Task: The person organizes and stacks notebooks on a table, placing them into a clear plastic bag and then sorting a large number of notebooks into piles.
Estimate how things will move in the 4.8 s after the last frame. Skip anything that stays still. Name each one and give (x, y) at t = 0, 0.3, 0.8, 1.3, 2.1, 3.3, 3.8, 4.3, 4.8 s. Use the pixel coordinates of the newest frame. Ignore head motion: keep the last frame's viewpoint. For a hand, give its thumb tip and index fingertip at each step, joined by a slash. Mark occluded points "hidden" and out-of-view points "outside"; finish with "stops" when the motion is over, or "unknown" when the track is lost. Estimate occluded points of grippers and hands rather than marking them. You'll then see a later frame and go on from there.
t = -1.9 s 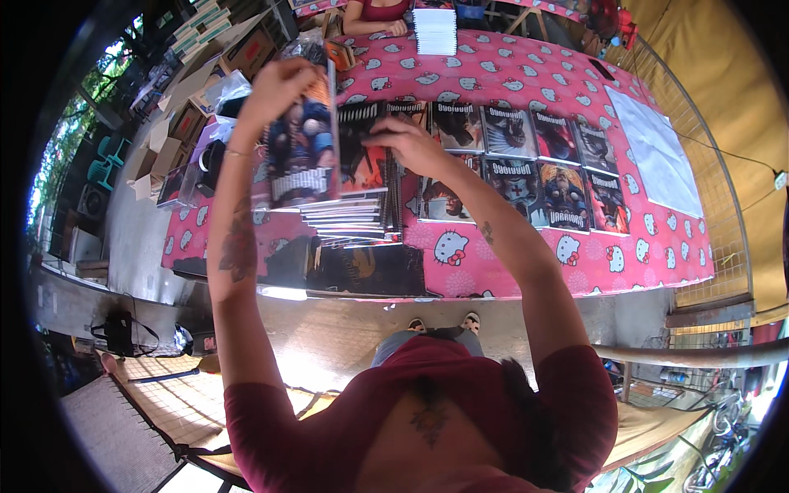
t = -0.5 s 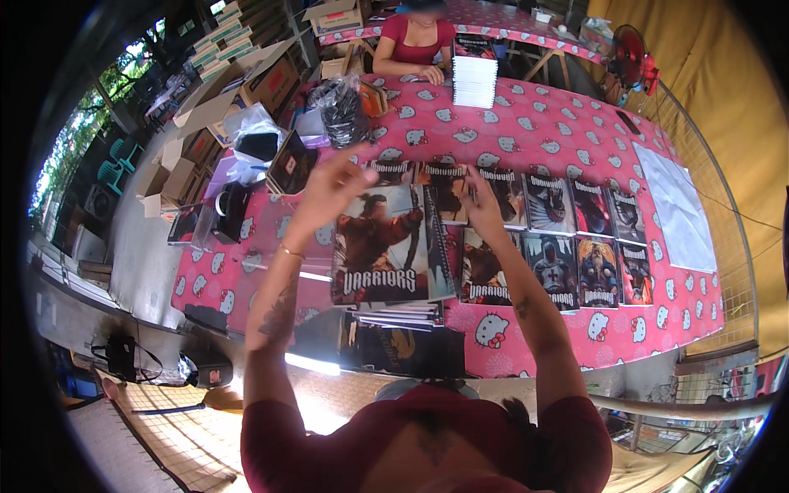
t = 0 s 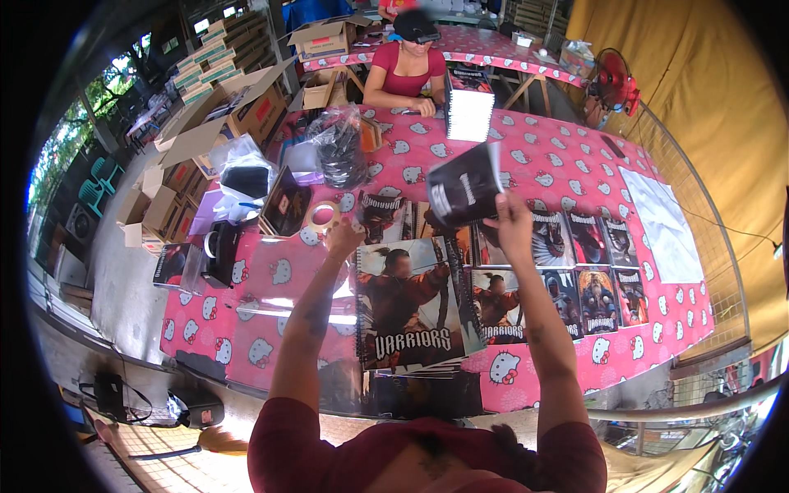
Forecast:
orange warrior notebook: (466, 185) (415, 275) (432, 301) (432, 301) hidden hidden hidden hidden hidden
spartan notebook: (382, 218) (398, 192) (382, 304) (382, 304) hidden hidden hidden hidden hidden
hooded warrior notebook: (491, 242) (491, 242) (491, 242) (495, 234) (535, 96) (406, 324) (406, 324) (406, 324) hidden
feathered chief notebook: (551, 238) (551, 238) (551, 238) (545, 235) (621, 223) (449, 281) (449, 281) hidden hidden
red and black ninja notebook: (588, 238) (588, 238) (588, 238) (588, 238) hidden (575, 250) (564, 248) (558, 296) (404, 278)
gray knight notebook: (619, 242) (619, 242) (619, 242) (619, 242) hidden (624, 241) (615, 240) (625, 216) (461, 288)
left hand: (365, 233)/(348, 225) (373, 173)/(370, 163) (451, 253)/(451, 198) (502, 251)/(475, 230) (518, 87)/(503, 90) (562, 249)/(567, 224) (550, 240)/(554, 213) (504, 316)/(456, 269) (375, 270)/(364, 248)
right hand: (495, 201)/(490, 199) (443, 346)/(437, 324) (534, 242)/(543, 227) (542, 244)/(555, 221) (634, 233)/(640, 197) (601, 237)/(610, 224) (617, 252)/(632, 238) (623, 242)/(619, 200) (442, 264)/(452, 227)

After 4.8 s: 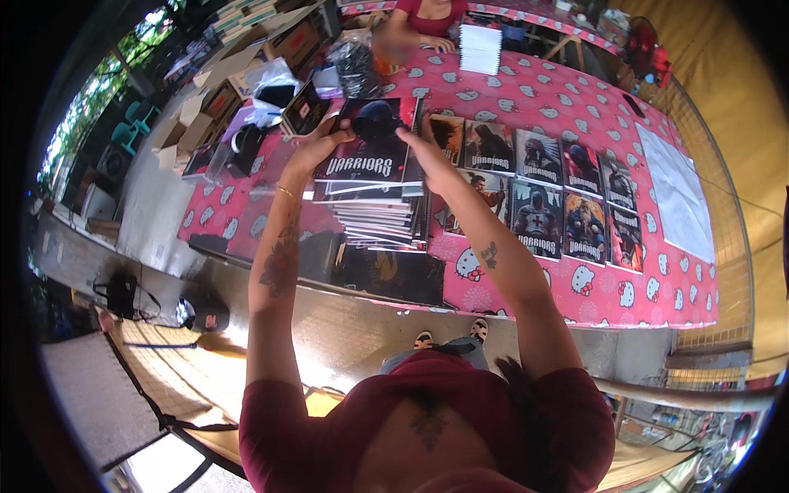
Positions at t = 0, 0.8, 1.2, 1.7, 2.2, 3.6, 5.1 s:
bearded warrior notebook: (584, 228) (582, 227) (547, 148) (363, 136) (360, 133) hidden hidden
red samurai notebook: (625, 239) (624, 239) (652, 191) (413, 138) hidden hidden hidden
archer notebook: (483, 200) (483, 200) (483, 200) (483, 200) (470, 203) (372, 143) hidden
crusader notebook: (538, 219) (538, 219) (538, 219) (538, 219) (532, 221) (429, 174) hidden
orange warrior notebook: (445, 138) (445, 138) (445, 138) (445, 138) (445, 138) (443, 134) (408, 141)
left hand: (349, 132)/(348, 123) (573, 257)/(587, 242) (519, 157)/(520, 142) (369, 178)/(363, 136) (470, 237)/(474, 218) (325, 84)/(328, 80) (493, 173)/(487, 158)
right hand: (401, 128)/(425, 115) (616, 246)/(637, 237) (655, 210)/(667, 195) (420, 153)/(426, 130) (510, 237)/(524, 221) (444, 144)/(448, 126) (512, 163)/(528, 155)

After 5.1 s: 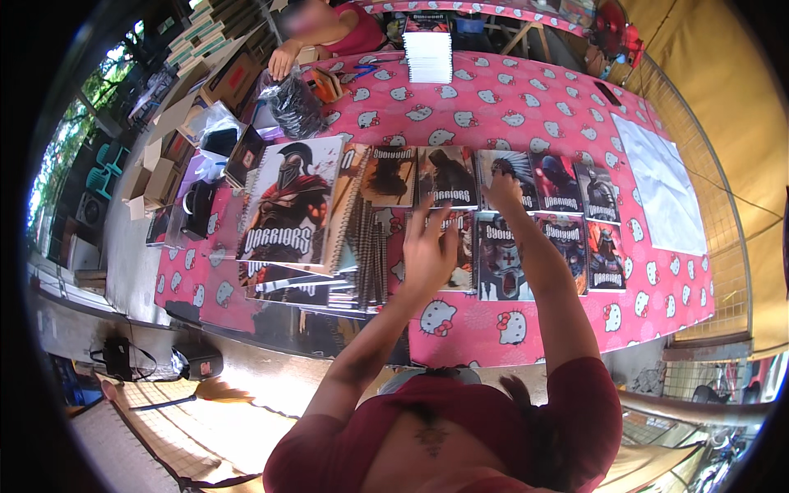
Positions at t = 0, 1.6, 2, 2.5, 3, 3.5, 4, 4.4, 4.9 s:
feathered chief notebook: (507, 180) (344, 195) (344, 195) (344, 195) hidden hidden hidden hidden hidden
red and black ninja notebook: (556, 182) (549, 182) (512, 186) (166, 233) (287, 194) (287, 194) (287, 194) (287, 194) hidden
gray knight notebook: (598, 192) (598, 192) (604, 196) (503, 106) hidden hidden hidden hidden hidden
bearded warrior notebook: (563, 253) (563, 253) (563, 253) (563, 253) (563, 253) (569, 254) (477, 369) (471, 351) (280, 300)
red samurai notebook: (604, 255) (604, 255) (604, 255) (604, 255) (604, 255) (609, 256) (585, 259) (573, 262) (573, 222)
left hand: (449, 230)/(441, 213) (503, 213)/(496, 199) (498, 176)/(488, 152) (129, 241)/(111, 196) (423, 286)/(403, 222) (560, 292)/(578, 280) (485, 342)/(492, 314) (437, 373)/(451, 350) (233, 340)/(217, 320)
right hand: (481, 188)/(499, 175) (523, 201)/(529, 186) (586, 191)/(589, 179) (464, 136)/(465, 118) (522, 227)/(531, 209) (587, 262)/(606, 248) (568, 260)/(578, 244) (561, 272)/(569, 258) (575, 233)/(578, 214)

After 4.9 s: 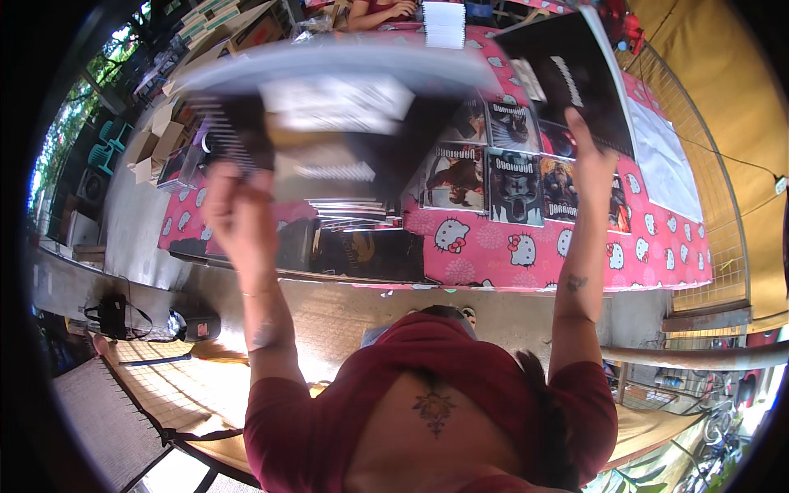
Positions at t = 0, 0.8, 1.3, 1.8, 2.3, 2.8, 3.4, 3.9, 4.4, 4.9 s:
bearded warrior notebook: (333, 123) (366, 64) (366, 64) (366, 64) (366, 64) (366, 64) (366, 64) hidden hidden hidden
archer notebook: (455, 177) (455, 177) (450, 177) (297, 169) (309, 94) (354, 117) (241, 81) (331, 80) (324, 93) (324, 93)
crusader notebook: (514, 187) (514, 187) (514, 187) (514, 187) (513, 191) (520, 190) (530, 153) hidden hidden hidden
orange warrior notebook: (412, 112) (412, 112) (412, 112) (412, 112) (412, 112) hidden hidden hidden (417, 111) (444, 27)
left hand: (265, 181)/(257, 155) (450, 221)/(446, 200) (426, 203)/(420, 178) (184, 107)/(189, 80) (319, 41)/(326, 14) (308, 109)/(304, 104) (217, 69)/(217, 52) (286, 66)/(291, 55) (337, 90)/(333, 89) (324, 100)/(323, 99)
right hand: (572, 109)/(573, 100) (426, 309)/(427, 315) (457, 299)/(455, 311) (453, 304)/(456, 316) (523, 197)/(549, 177) (528, 210)/(559, 198) (551, 159)/(567, 136) (400, 68)/(412, 48) (410, 146)/(407, 127) (471, 41)/(464, 39)

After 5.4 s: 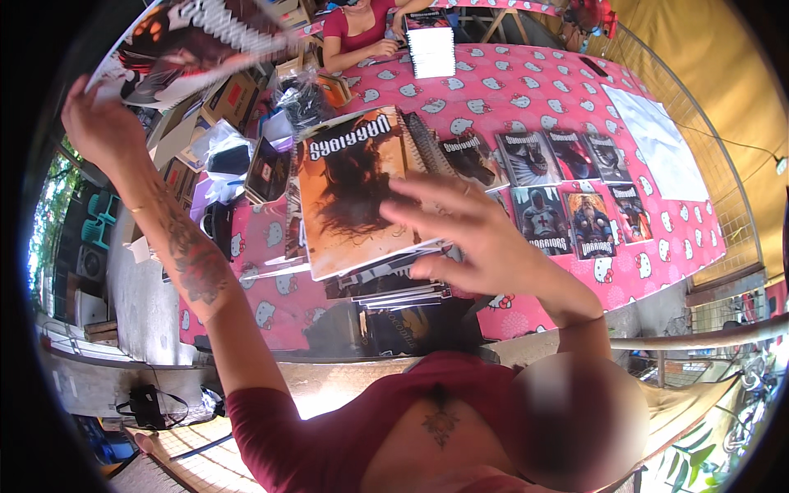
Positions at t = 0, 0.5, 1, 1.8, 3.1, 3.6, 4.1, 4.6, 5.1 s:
orange warrior notebook: (357, 191) (375, 195) (375, 195) hidden hidden hidden hidden hidden hidden
spartan notebook: (191, 47) (322, 182) (322, 182) hidden hidden hidden hidden hidden hidden
hooded warrior notebook: (471, 160) (471, 160) (459, 162) (291, 247) (418, 167) (418, 167) (418, 167) hidden hidden
feathered chief notebook: (528, 159) (528, 159) (535, 157) (381, 141) hidden hidden hidden hidden hidden
red and black ninja notebook: (572, 157) (572, 157) (572, 157) (572, 157) (578, 157) (525, 181) (570, 129) (296, 209) (305, 183)
gray knight notebook: (609, 158) (609, 158) (609, 158) (609, 158) (609, 158) (600, 161) (626, 116) hidden hidden
left hand: (102, 87)/(100, 72) (506, 350)/(549, 289) (451, 162)/(438, 159) (137, 129)/(122, 80) (519, 393)/(572, 346) (527, 172)/(530, 149) (567, 150)/(557, 132) (258, 169)/(253, 164) (502, 376)/(513, 364)
right hand: (420, 253)/(400, 203) (536, 172)/(553, 160) (555, 154)/(562, 139) (421, 174)/(415, 122) (557, 171)/(566, 158) (604, 169)/(619, 153) (638, 121)/(641, 110) (429, 134)/(443, 99) (514, 389)/(506, 377)

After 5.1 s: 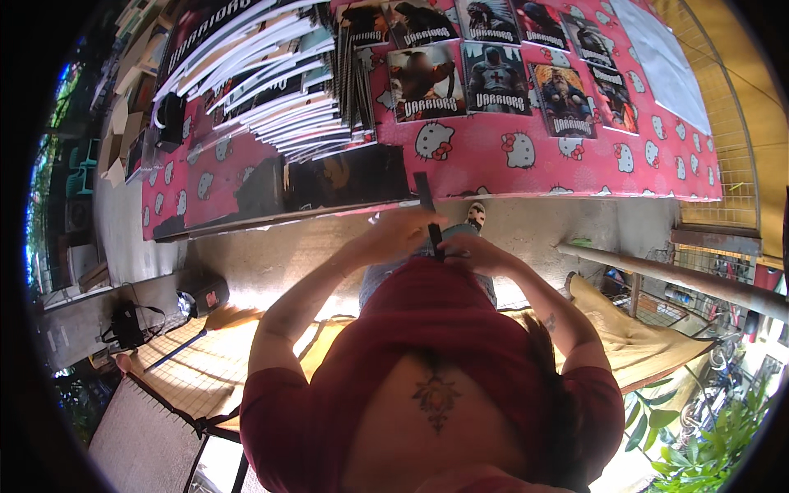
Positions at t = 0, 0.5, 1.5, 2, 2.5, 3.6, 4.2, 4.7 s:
bearded warrior notebook: (565, 101) (565, 101) (565, 101) (565, 101) (560, 101) (124, 87) outside outside
red samurai notebook: (614, 99) (614, 99) (614, 99) (614, 99) (613, 111) hidden outside hidden
left hand: (424, 236)/(440, 224) (453, 206)/(457, 202) (517, 232)/(516, 232) (531, 232)/(525, 232) (575, 126)/(596, 115) unknown
right hand: (448, 262)/(442, 247) (559, 210)/(550, 214) (574, 243)/(565, 239) (582, 239)/(572, 237) (613, 112)/(625, 99) unknown

